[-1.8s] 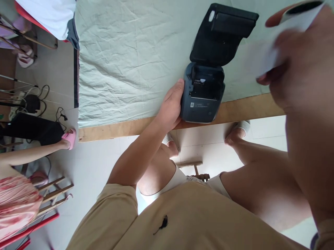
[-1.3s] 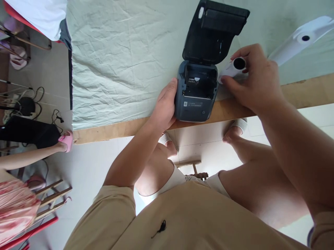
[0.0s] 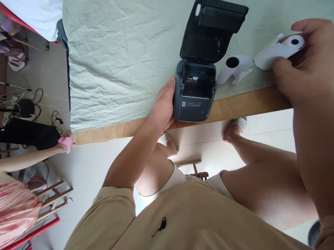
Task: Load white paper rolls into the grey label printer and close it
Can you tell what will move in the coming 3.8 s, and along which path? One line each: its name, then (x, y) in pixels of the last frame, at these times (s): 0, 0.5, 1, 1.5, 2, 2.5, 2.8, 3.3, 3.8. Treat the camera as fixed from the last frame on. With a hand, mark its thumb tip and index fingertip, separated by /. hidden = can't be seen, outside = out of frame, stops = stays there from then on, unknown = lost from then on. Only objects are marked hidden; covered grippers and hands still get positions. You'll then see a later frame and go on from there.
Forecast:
thick white paper roll with narrow core: (279, 52) (282, 52) (239, 54) (198, 80) (194, 89) (197, 91) (196, 92) (198, 107) (197, 108)
left hand: (169, 76)/(186, 84) (172, 75)/(185, 84) (173, 72)/(188, 82) (176, 71)/(185, 84) (194, 78)/(190, 82) (198, 99)/(189, 77) (195, 86)/(188, 79) (197, 88)/(187, 79) (190, 80)/(190, 83)
right hand: (262, 66)/(279, 31) (250, 67)/(273, 35) (227, 80)/(244, 9) (203, 80)/(192, 72) (199, 98)/(193, 95) (201, 85)/(224, 8) (190, 106)/(209, 30) (203, 83)/(206, 64) (199, 93)/(201, 58)

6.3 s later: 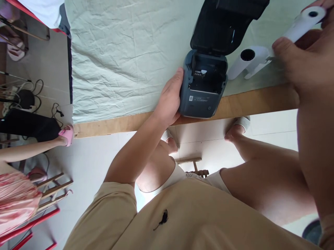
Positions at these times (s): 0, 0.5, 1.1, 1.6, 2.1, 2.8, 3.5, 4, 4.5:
thick white paper roll with narrow core: (299, 29) (285, 36) (283, 37) (283, 39) (285, 39) (297, 36) (292, 38) (259, 50) (217, 66)
left hand: (181, 64)/(199, 74) (187, 57)/(201, 74) (186, 56)/(200, 73) (185, 68)/(197, 75) (193, 52)/(206, 62) (194, 59)/(199, 67) (195, 65)/(198, 66) (189, 40)/(210, 57) (192, 66)/(195, 62)
right hand: (260, 41)/(290, 20) (270, 64)/(296, 12) (270, 66)/(285, 18) (268, 70)/(280, 25) (267, 70)/(281, 28) (274, 60)/(285, 31) (272, 61)/(276, 28) unknown

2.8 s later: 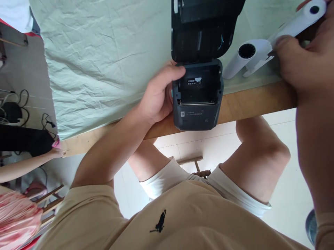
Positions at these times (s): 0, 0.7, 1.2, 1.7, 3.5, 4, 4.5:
grey label printer: (198, 94) (202, 94) (194, 92) (195, 93) (198, 89) (201, 86) (205, 80)
thick white paper roll with narrow core: (300, 23) (294, 26) (260, 43) (213, 67) (199, 109) (202, 108) (203, 105)
left hand: (185, 61)/(191, 70) (186, 69)/(190, 70) (177, 39)/(203, 57) (184, 68)/(187, 64) (197, 78)/(189, 43) (197, 61)/(196, 64) (179, 56)/(194, 68)
right hand: (273, 52)/(286, 18) (271, 54)/(275, 15) unknown

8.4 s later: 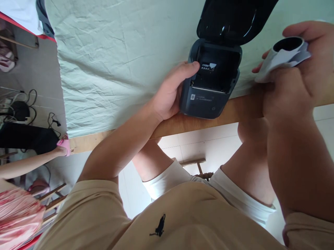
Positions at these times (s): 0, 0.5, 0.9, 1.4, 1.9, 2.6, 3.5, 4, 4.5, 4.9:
grey label printer: (211, 78) (211, 78) (210, 79) (211, 79) (215, 76) (214, 80) (213, 78) (214, 77) (216, 90) (215, 90)
thin white paper roll with wide core: (282, 58) (272, 47) (216, 69) (215, 77) (212, 99) (209, 102) (208, 101) (210, 101) (218, 115) (217, 115)
left hand: (199, 57)/(207, 75) (199, 54)/(207, 77) (199, 54)/(205, 74) (210, 90)/(203, 68) (212, 83)/(207, 65) (213, 68)/(208, 67) (218, 65)/(212, 63) (228, 56)/(216, 65) (205, 64)/(209, 65) (191, 70)/(196, 94)
right hand: (259, 69)/(272, 39) (234, 71)/(251, 34) (226, 73)/(221, 74) (256, 70)/(278, 18) unknown

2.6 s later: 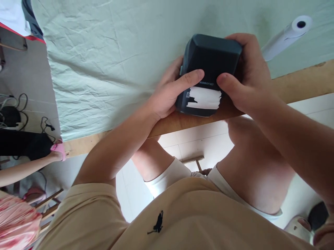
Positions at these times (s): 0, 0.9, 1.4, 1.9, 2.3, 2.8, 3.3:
grey label printer: (209, 76) (207, 74) (209, 73) (211, 86) (210, 86) (211, 82) (210, 82)
thin white paper roll with wide core: (204, 98) (204, 98) (205, 97) (212, 110) (212, 110) (210, 110) (215, 79)
left hand: (207, 64)/(202, 63) (211, 60)/(205, 59) (220, 50)/(210, 61) (198, 59)/(203, 61) (185, 67)/(192, 91) (185, 64)/(195, 89) (183, 70)/(189, 91)
right hand: (216, 81)/(217, 47) (215, 83)/(218, 47) (220, 79)/(218, 42) (227, 89)/(219, 38) (227, 88)/(218, 42) (212, 111)/(221, 36) (228, 55)/(226, 62)

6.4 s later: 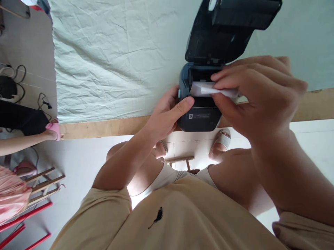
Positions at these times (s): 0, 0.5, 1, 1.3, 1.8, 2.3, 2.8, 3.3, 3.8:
grey label printer: (201, 97) (204, 95) (205, 95) (207, 96) (206, 95) (203, 93) (206, 92) (204, 96) (201, 95)
thick white paper roll with narrow core: (210, 89) (208, 98) (208, 102) (208, 121) (208, 117) (204, 114) (203, 99) (209, 96) outside
left hand: (198, 95)/(195, 91) (205, 106)/(191, 86) (205, 117)/(192, 83) (203, 114)/(193, 84) (201, 90)/(198, 88) (175, 75)/(194, 86) (169, 71)/(192, 85) (180, 74)/(189, 98) (175, 78)/(188, 91)
right hand: (219, 87)/(216, 97) (226, 112)/(227, 108) (257, 82)/(290, 22) (222, 100)/(236, 116) (210, 101)/(233, 108) (215, 108)/(228, 106) (241, 88)/(255, 89) (207, 98)/(206, 86) (311, 58)/(307, 22)

